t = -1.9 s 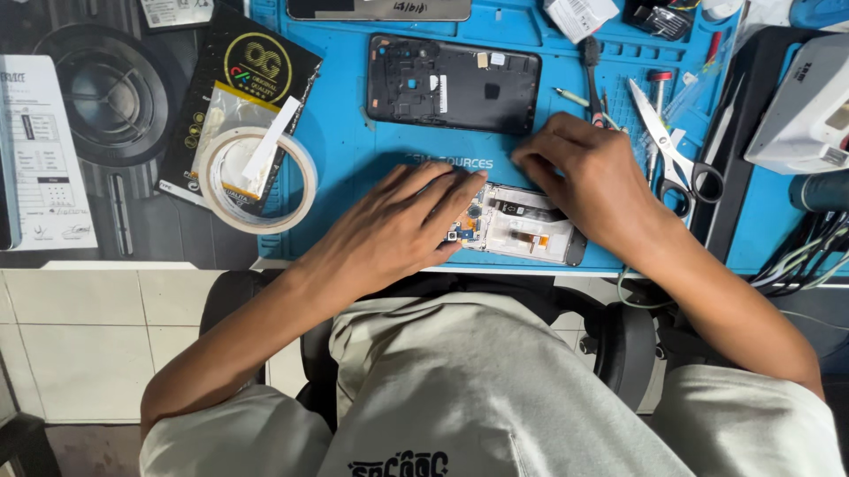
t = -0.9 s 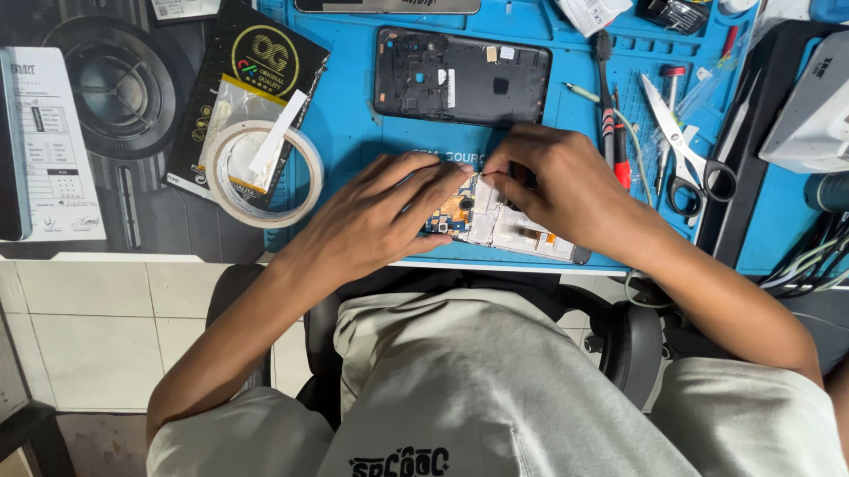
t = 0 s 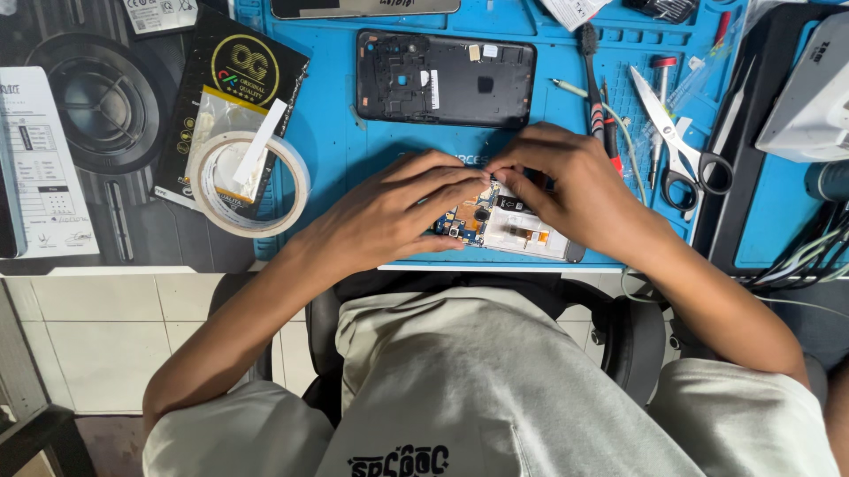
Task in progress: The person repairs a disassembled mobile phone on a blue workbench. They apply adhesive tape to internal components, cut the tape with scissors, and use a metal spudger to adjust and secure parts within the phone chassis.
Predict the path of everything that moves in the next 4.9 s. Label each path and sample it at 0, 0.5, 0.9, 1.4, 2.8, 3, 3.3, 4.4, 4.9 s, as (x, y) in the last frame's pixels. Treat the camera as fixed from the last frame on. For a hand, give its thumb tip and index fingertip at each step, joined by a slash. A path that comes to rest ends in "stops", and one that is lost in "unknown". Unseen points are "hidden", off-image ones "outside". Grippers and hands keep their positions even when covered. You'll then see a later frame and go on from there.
left hand: (460, 249)/(483, 180) (459, 249)/(480, 174) (463, 250)/(474, 193) (463, 251)/(469, 199) (466, 263)/(462, 234) (463, 264)/(465, 230) (456, 270)/(469, 229) (467, 261)/(469, 216) (474, 256)/(473, 214)
right hand: (501, 180)/(494, 168) (499, 185)/(498, 170) (502, 186)/(493, 172) (502, 189)/(493, 174) (519, 222)/(502, 200) (513, 219)/(502, 200) (512, 225)/(498, 201) (511, 219)/(487, 190) (511, 220)/(491, 199)

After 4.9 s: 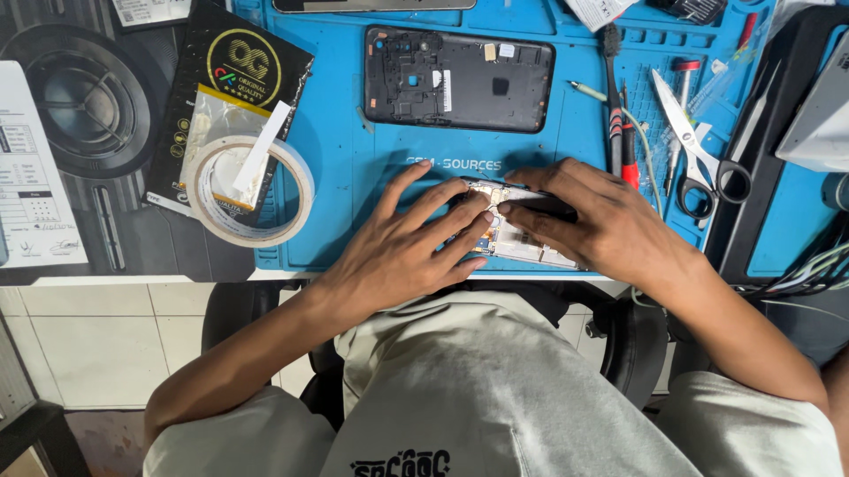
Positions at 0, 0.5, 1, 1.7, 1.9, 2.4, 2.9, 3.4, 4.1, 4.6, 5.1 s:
open phone chassis: (521, 227) (521, 229) (520, 230) (532, 237) (539, 242) (536, 236) (526, 230) (525, 226) (509, 227) (514, 231) (515, 234)
left hand: (482, 263)/(482, 220) (482, 259)/(480, 219) (481, 261)/(476, 221) (530, 246)/(565, 192) (561, 250)/(593, 212) (509, 239)/(534, 164) (464, 259)/(494, 169) (465, 260)/(488, 180) (451, 275)/(471, 179) (484, 236)/(495, 209) (490, 236)/(483, 214)
right hand: (522, 227)/(501, 205) (515, 231)/(507, 211) (513, 237)/(502, 196) (602, 247)/(604, 225) (642, 329)/(680, 317) outside outside outside outside (726, 153)/(752, 135) (698, 104)/(703, 87)

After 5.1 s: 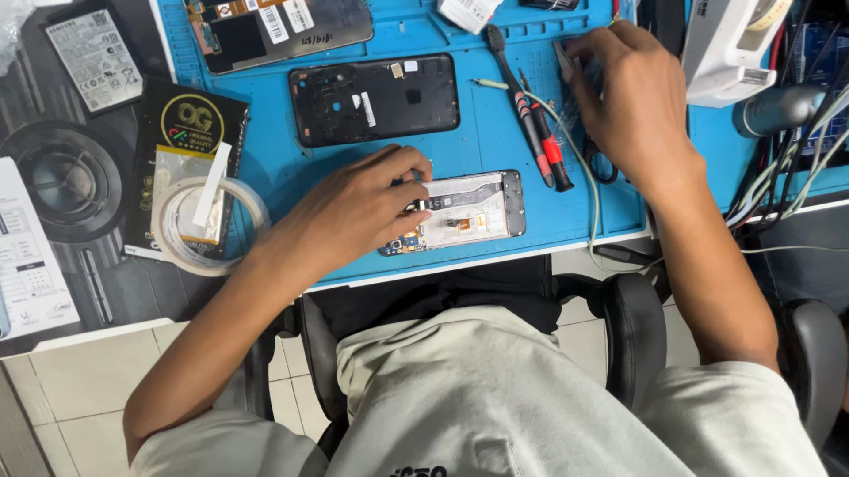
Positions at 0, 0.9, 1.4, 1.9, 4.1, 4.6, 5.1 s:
black-handled scissors: (588, 117) (624, 125) stops
left hand: (427, 219)/(418, 202) (456, 216)/(452, 194) (445, 197)/(463, 168) (419, 221)/(435, 211) (420, 228)/(428, 213) (424, 227)/(426, 218) (426, 224)/(430, 214)
right hand: (579, 71)/(575, 56) (623, 104)/(630, 71) (608, 90)/(628, 67) (616, 457)/(630, 434) unknown

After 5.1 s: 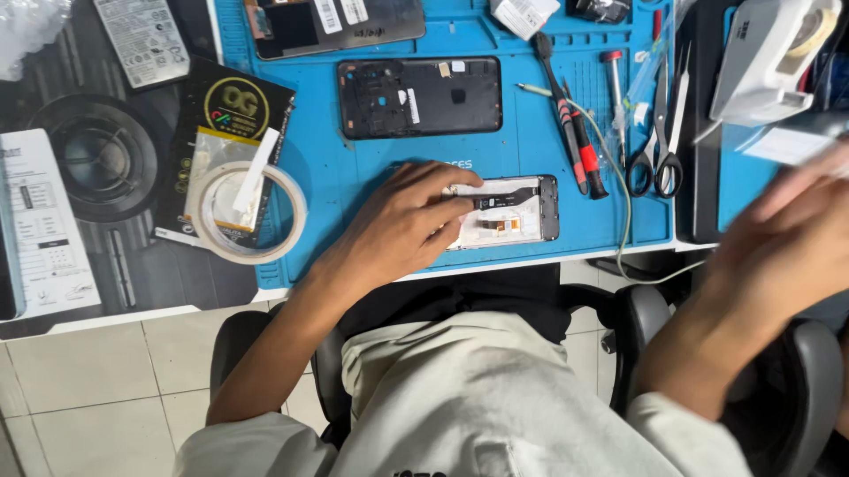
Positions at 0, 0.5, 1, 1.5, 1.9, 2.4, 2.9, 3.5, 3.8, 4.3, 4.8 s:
silver metal blade tool: (791, 147) (500, 284) (497, 279) (495, 279) (496, 280) (497, 280) (498, 281) stops
right hand: outside (484, 309)/(491, 293) (481, 302)/(485, 288) (482, 301)/(484, 290) (482, 300)/(485, 290) (484, 298)/(488, 290) (486, 298)/(488, 290) (486, 298)/(491, 289) (490, 295)/(492, 289) stops

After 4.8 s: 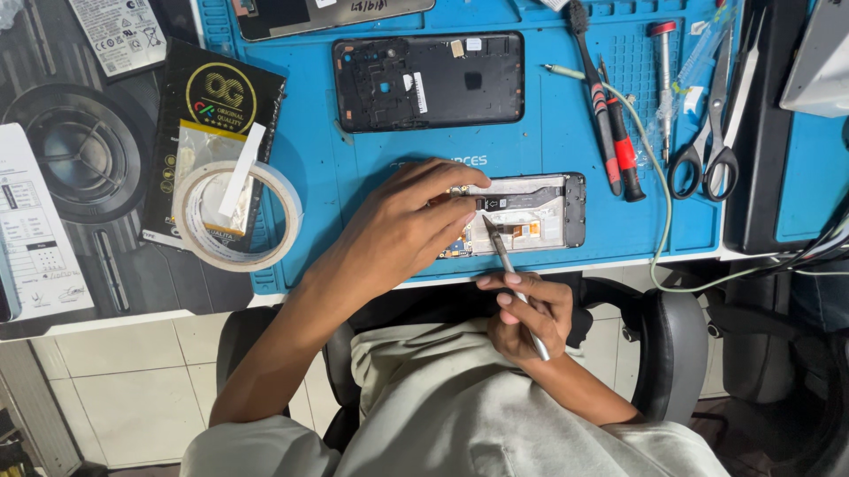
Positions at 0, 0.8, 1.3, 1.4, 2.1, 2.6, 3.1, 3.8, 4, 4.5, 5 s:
open phone chassis: (505, 213) (510, 217) (506, 216) (504, 217) (495, 217) (494, 220) (493, 220) (489, 218) stops
silver metal blade tool: (515, 285) (512, 297) (538, 352) (559, 358) (570, 280) (571, 282) (574, 278) (561, 271) stops
left hand: (468, 223)/(470, 212) (475, 208)/(484, 187) (467, 201)/(495, 184) (471, 195)/(494, 180) (365, 204)/(388, 175) (443, 219)/(463, 207) (483, 221)/(487, 201) (476, 214)/(496, 197) (476, 209)/(492, 195) (488, 198)/(496, 187) (493, 192)/(498, 183)
right hand: (503, 307)/(507, 295) (508, 322)/(508, 308) (535, 387)/(534, 367) (555, 388)/(561, 371) (571, 308)/(573, 290) (574, 308)/(577, 291) (569, 309)/(575, 288) (527, 291)/(538, 271) stops

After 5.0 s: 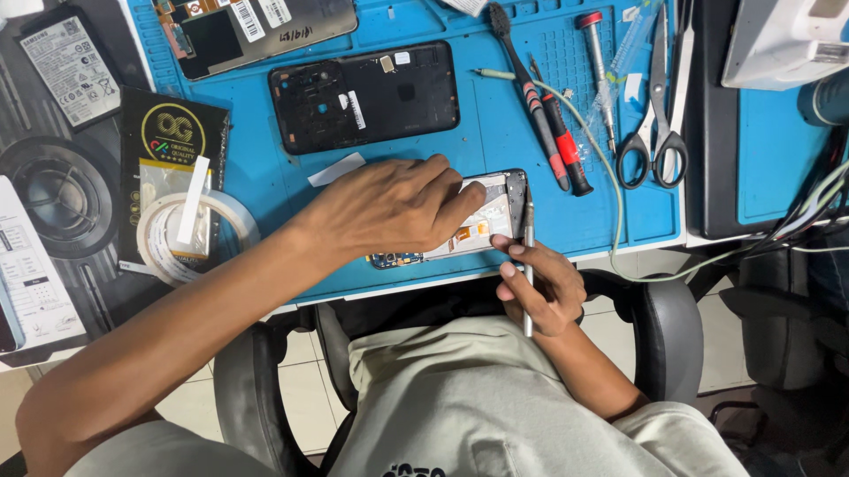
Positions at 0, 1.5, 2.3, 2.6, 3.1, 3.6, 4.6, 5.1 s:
silver metal blade tool: (528, 261) (524, 257) (526, 254) (530, 260) (567, 287) (565, 287) (528, 276) (528, 276)
left hand: (449, 193)/(451, 183) (476, 175)/(488, 163) (496, 159)/(508, 149) (496, 161)/(512, 145) (476, 200)/(494, 170) (481, 208)/(491, 198) (488, 190)/(504, 181) (485, 190)/(507, 180)
right hand: (493, 284)/(504, 264) (486, 277)/(500, 260) (488, 272)/(501, 257) (495, 285)/(507, 265) (553, 340)/(552, 318) (557, 305)/(572, 283) (508, 261)/(517, 264) (509, 261)/(517, 267)

